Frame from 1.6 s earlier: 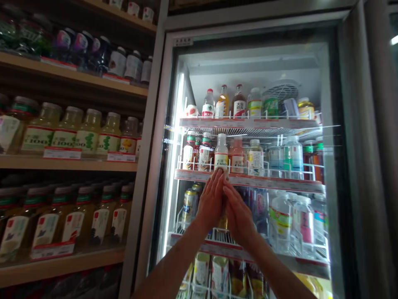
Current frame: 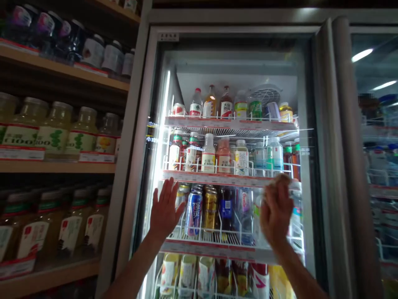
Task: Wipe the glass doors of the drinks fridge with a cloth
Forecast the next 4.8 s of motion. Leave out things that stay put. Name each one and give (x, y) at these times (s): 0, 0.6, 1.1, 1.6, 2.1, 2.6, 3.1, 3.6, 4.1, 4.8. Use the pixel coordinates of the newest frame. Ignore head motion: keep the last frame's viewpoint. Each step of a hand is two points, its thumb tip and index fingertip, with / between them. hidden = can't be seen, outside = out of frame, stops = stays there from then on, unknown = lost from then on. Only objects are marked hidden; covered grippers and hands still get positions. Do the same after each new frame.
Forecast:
small beige cleaning cloth: (281, 183) (243, 195) (236, 187) (285, 188) (287, 222) (264, 260) (254, 197) (293, 146) (275, 155) (285, 132)
left hand: (183, 202)/(178, 185) (183, 207)/(177, 189) (182, 206)/(178, 189) (179, 218)/(176, 202) (223, 230)/(219, 210) (231, 238)/(220, 219) (232, 241)/(221, 220) (240, 239)/(229, 212) (244, 209)/(234, 184) (240, 209)/(232, 183)
right hand: (262, 206)/(265, 191) (239, 213)/(233, 202) (235, 207)/(231, 191) (273, 217)/(275, 201) (296, 237)/(285, 225) (283, 260)/(265, 255) (269, 216)/(256, 207) (289, 177)/(281, 163) (280, 178)/(270, 165) (278, 164)/(268, 150)

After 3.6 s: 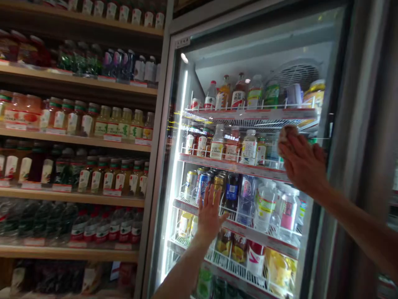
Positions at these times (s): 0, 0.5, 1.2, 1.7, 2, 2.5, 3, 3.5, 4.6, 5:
small beige cleaning cloth: (289, 137) (268, 145) (281, 122) (258, 142) (232, 147) (273, 115) (242, 128) (223, 132) (238, 129) (239, 138)
left hand: (227, 212)/(220, 189) (233, 189)/(225, 168) (230, 189)/(225, 167) (217, 173)/(212, 155) (212, 170)/(204, 153) (200, 164)/(193, 149) (196, 162)/(191, 149) (192, 159)/(189, 146) (200, 158)/(197, 144) (204, 159)/(198, 144)
right hand: (278, 168)/(273, 154) (269, 169)/(261, 155) (270, 155)/(260, 141) (262, 154)/(254, 140) (245, 157)/(237, 145) (249, 141)/(251, 127) (239, 148)/(234, 133) (225, 147)/(219, 135) (237, 146)/(234, 130) (234, 157)/(232, 142)

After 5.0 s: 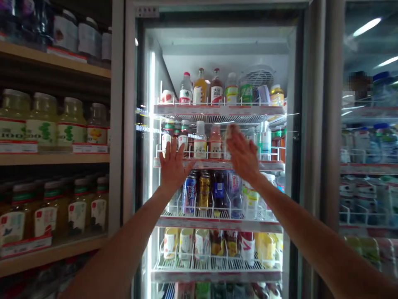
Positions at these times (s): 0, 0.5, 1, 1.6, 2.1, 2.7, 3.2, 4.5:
small beige cleaning cloth: (232, 133) (213, 131) (216, 128) (244, 126) (200, 143) (180, 138) (175, 149) (185, 145)
left hand: (195, 161)/(184, 143) (184, 161)/(173, 144) (174, 163)/(166, 147) (188, 160)/(181, 144) (184, 163)/(176, 147) (161, 178)/(156, 159) (185, 165)/(179, 146) (195, 159)/(189, 143)
right hand: (229, 153)/(225, 138) (217, 151)/(212, 137) (218, 147)/(212, 133) (235, 146)/(234, 131) (208, 155)/(199, 140) (182, 164)/(174, 149) (186, 183)/(181, 166) (249, 176)/(255, 158)

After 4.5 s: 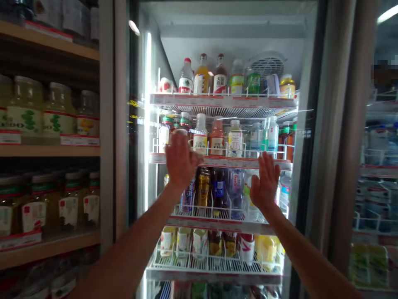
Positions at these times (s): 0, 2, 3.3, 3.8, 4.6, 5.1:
small beige cleaning cloth: (182, 140) (158, 258) (207, 269) (193, 294) (191, 283) (182, 296)
left hand: (193, 156)/(187, 138) (168, 256)/(158, 243) (210, 283)/(210, 267) (193, 298)/(193, 286) (198, 294)/(195, 283) outside/(182, 296)
right hand: (254, 176)/(261, 157) (248, 250)/(259, 228) (249, 268)/(254, 252) (250, 270)/(254, 256) (245, 288)/(250, 286) (246, 287)/(251, 288)

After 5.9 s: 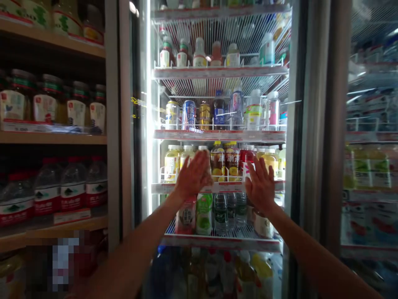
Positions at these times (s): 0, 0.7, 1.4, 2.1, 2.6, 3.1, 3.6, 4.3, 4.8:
small beige cleaning cloth: (205, 164) (160, 120) (210, 117) (198, 129) (192, 165) (197, 191) (211, 215) (156, 193) (200, 172)
left hand: (206, 174)/(207, 156) (176, 125)/(165, 109) (211, 127)/(209, 109) (203, 137)/(200, 119) (196, 175)/(195, 158) (198, 200)/(198, 184) (207, 227)/(213, 212) (167, 202)/(161, 187) (208, 182)/(205, 163)
right hand: (247, 177)/(250, 161) (238, 152)/(241, 134) (239, 152)/(242, 135) (248, 156)/(249, 139) (247, 166)/(252, 148) (238, 182)/(244, 166) (239, 182)/(244, 166) (239, 183)/(244, 166) (236, 184)/(238, 167)

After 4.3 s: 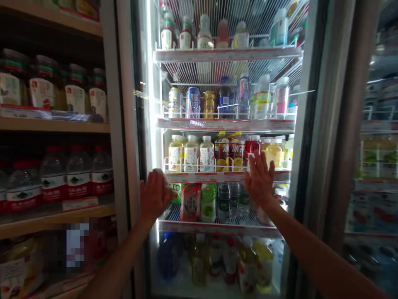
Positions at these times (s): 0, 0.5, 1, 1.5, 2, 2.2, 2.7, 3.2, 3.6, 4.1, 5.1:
small beige cleaning cloth: (162, 181) (205, 161) (191, 146) (286, 132) (311, 108) (231, 122) (224, 95) (227, 114) (301, 130) (304, 151) (296, 178)
left hand: (173, 190)/(166, 175) (214, 171)/(211, 152) (178, 161)/(166, 144) (180, 160)/(171, 143) (195, 135)/(187, 117) (195, 135)/(187, 118) unknown
right hand: (245, 172)/(252, 154) (242, 173)/(246, 155) (188, 168)/(183, 152) (262, 147)/(265, 132) (283, 120)/(288, 106) (239, 138)/(232, 124) (224, 116)/(218, 102) (227, 134)/(221, 120) (275, 143)/(277, 130) (274, 165)/(279, 150) (269, 192)/(275, 177)

